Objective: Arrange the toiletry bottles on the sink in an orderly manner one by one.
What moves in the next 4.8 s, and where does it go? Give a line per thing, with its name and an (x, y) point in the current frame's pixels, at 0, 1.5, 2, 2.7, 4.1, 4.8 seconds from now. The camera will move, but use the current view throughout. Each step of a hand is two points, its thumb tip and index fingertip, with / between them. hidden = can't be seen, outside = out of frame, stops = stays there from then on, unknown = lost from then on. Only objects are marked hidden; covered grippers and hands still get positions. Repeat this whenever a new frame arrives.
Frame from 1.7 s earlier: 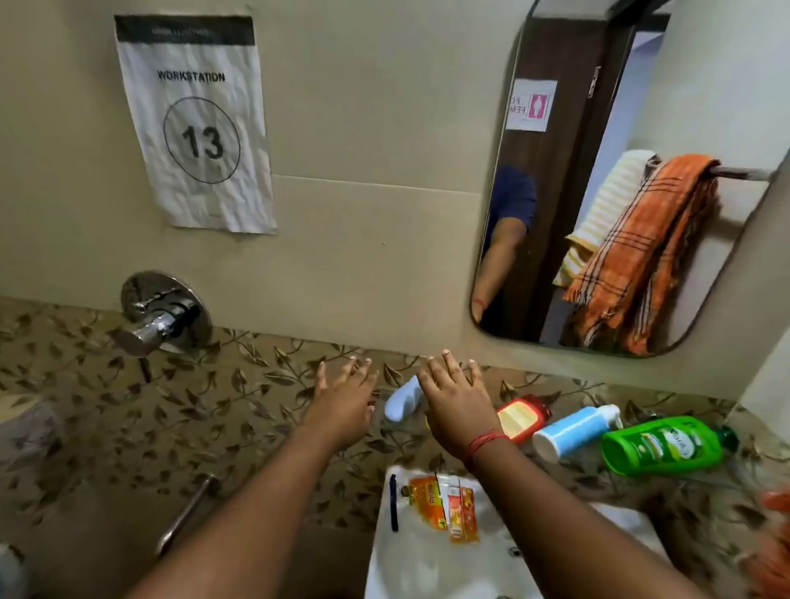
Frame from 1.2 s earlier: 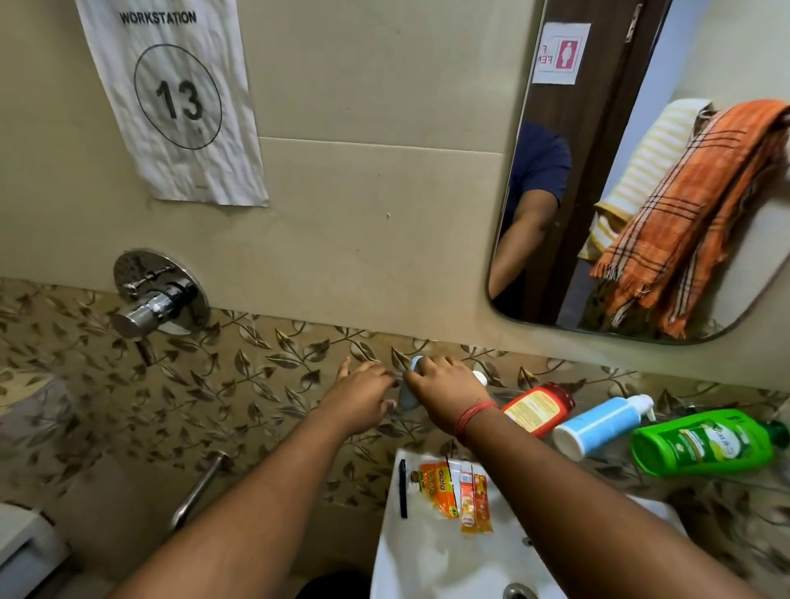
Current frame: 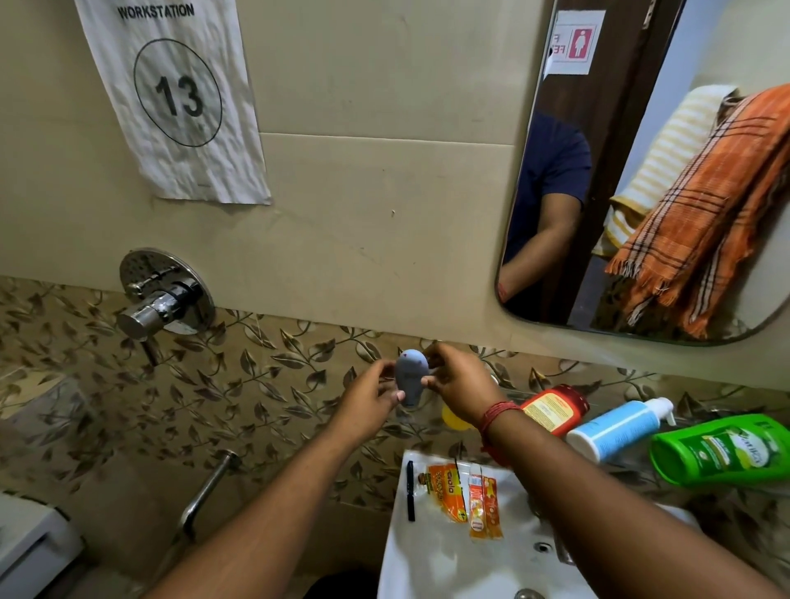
small yellow squeeze bottle: (454, 417) (475, 383) stops
red shampoo bottle: (546, 415) (546, 415) (546, 415) (560, 430) (589, 417) (568, 387)
left hand: (399, 390)/(396, 359) (472, 414)/(455, 365) (466, 411)/(438, 364) (496, 451)/(504, 435) (567, 404)/(571, 392) (546, 395)/(548, 364)
right hand: (425, 379)/(423, 358) (482, 394)/(477, 367) (494, 393)/(495, 341) (529, 463)/(508, 420) (617, 435)/(613, 403) (575, 397)/(569, 360)

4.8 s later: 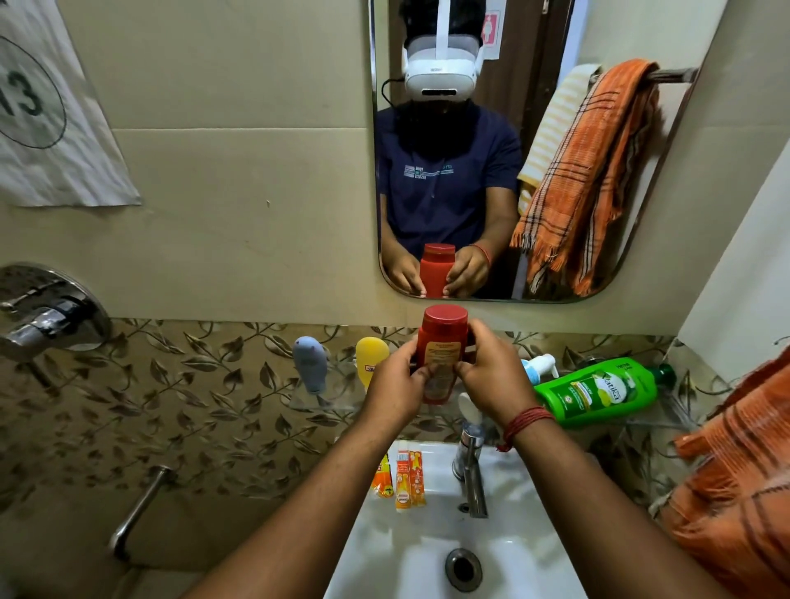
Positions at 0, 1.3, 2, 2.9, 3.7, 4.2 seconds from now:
blue and white pump bottle: (528, 373) (496, 390) (514, 382) (506, 357) (512, 354) (513, 354)
left hand: (432, 364)/(434, 335) (428, 399)/(433, 382) (495, 405)/(483, 380) (504, 430)/(486, 370) (519, 408)/(496, 342) (516, 401)/(490, 346)
right hand: (456, 362)/(448, 328) (496, 383)/(498, 376) (496, 411)/(506, 413) (492, 401)/(514, 365) (515, 379)/(532, 345) (526, 371)/(551, 333)

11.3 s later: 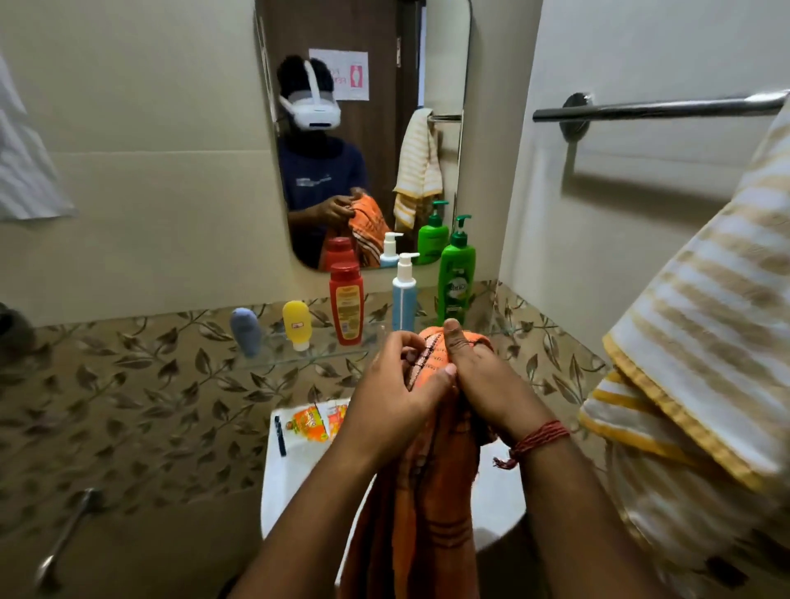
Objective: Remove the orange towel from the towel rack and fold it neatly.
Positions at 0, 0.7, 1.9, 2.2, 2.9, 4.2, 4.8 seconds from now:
orange plaid towel: (426, 482) (451, 549) (420, 483) (428, 469) (415, 469) (384, 446) (382, 457)
left hand: (453, 366)/(432, 344) (411, 409)/(431, 411) (406, 368)/(404, 366) (390, 341)/(402, 338) (393, 336)/(392, 323) (321, 302)/(323, 321) (368, 331)/(371, 345)
right hand: (454, 346)/(447, 351) (439, 446)/(463, 469) (411, 346)/(435, 365) (414, 307)/(421, 336) (406, 347)/(415, 370) (394, 338)/(403, 362) (385, 324)/(397, 349)

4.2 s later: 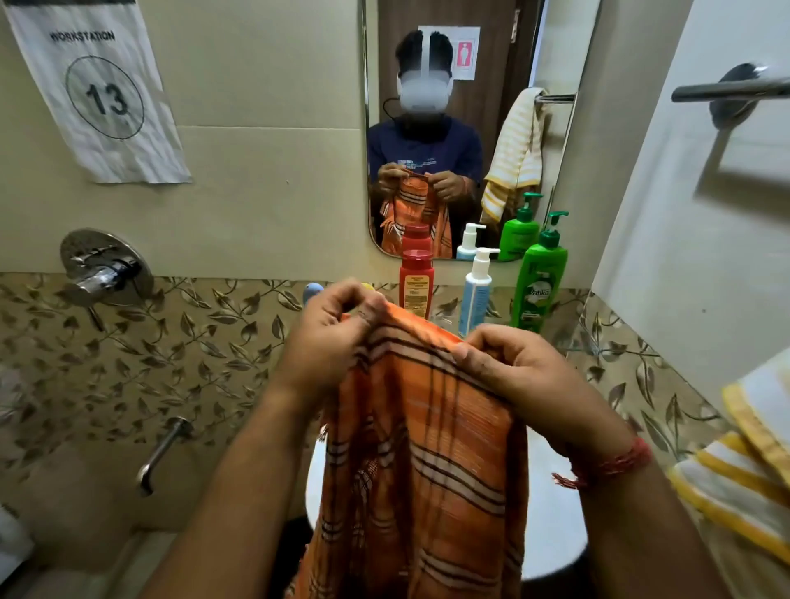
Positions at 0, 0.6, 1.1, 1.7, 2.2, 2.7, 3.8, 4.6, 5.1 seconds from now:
orange plaid towel: (422, 457) (418, 469) (425, 441) (432, 471) (423, 472) (441, 493) (371, 475) (389, 485) (406, 459)
left hand: (381, 292)/(380, 313) (424, 330)/(426, 346) (327, 288)/(341, 294) (374, 303)/(372, 295) (406, 319)/(414, 294) (443, 362)/(451, 334) (360, 309)/(366, 325) (399, 328)/(407, 342) (328, 290)/(339, 304)
right hand: (450, 344)/(458, 370) (444, 327)/(454, 355) (495, 326)/(500, 348) (463, 338)/(474, 359) (448, 340)/(460, 354) (440, 352)/(451, 373) (497, 358)/(484, 367) (427, 341)/(417, 349) (445, 370)/(447, 378)

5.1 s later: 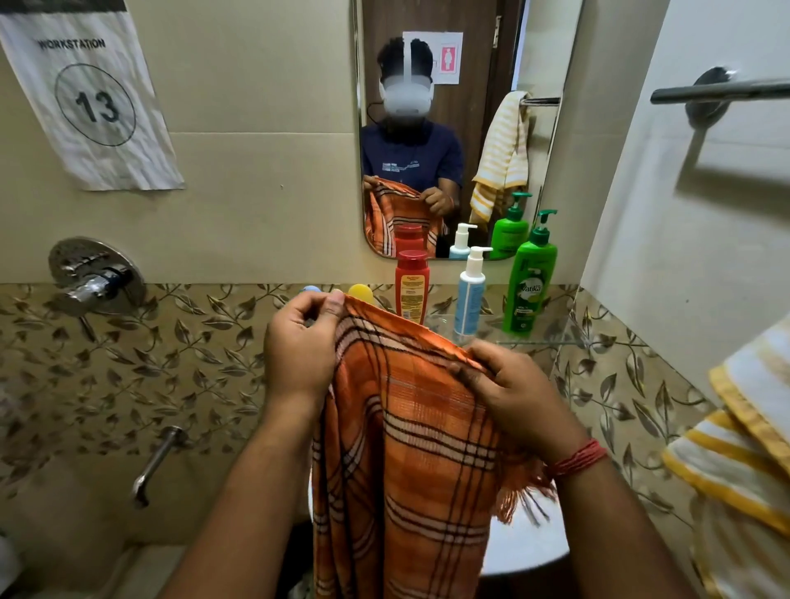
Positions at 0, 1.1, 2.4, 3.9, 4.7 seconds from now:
orange plaid towel: (413, 451) (433, 502) (445, 482) (433, 479) (425, 485)
left hand: (332, 290)/(343, 303) (390, 309)/(396, 323) (411, 354)/(415, 359) (420, 333)/(435, 338) (426, 349)/(438, 342)
right hand: (448, 363)/(450, 371) (463, 392)/(472, 417) (433, 360)/(440, 376) (422, 334)/(428, 340) (423, 326)/(421, 330)

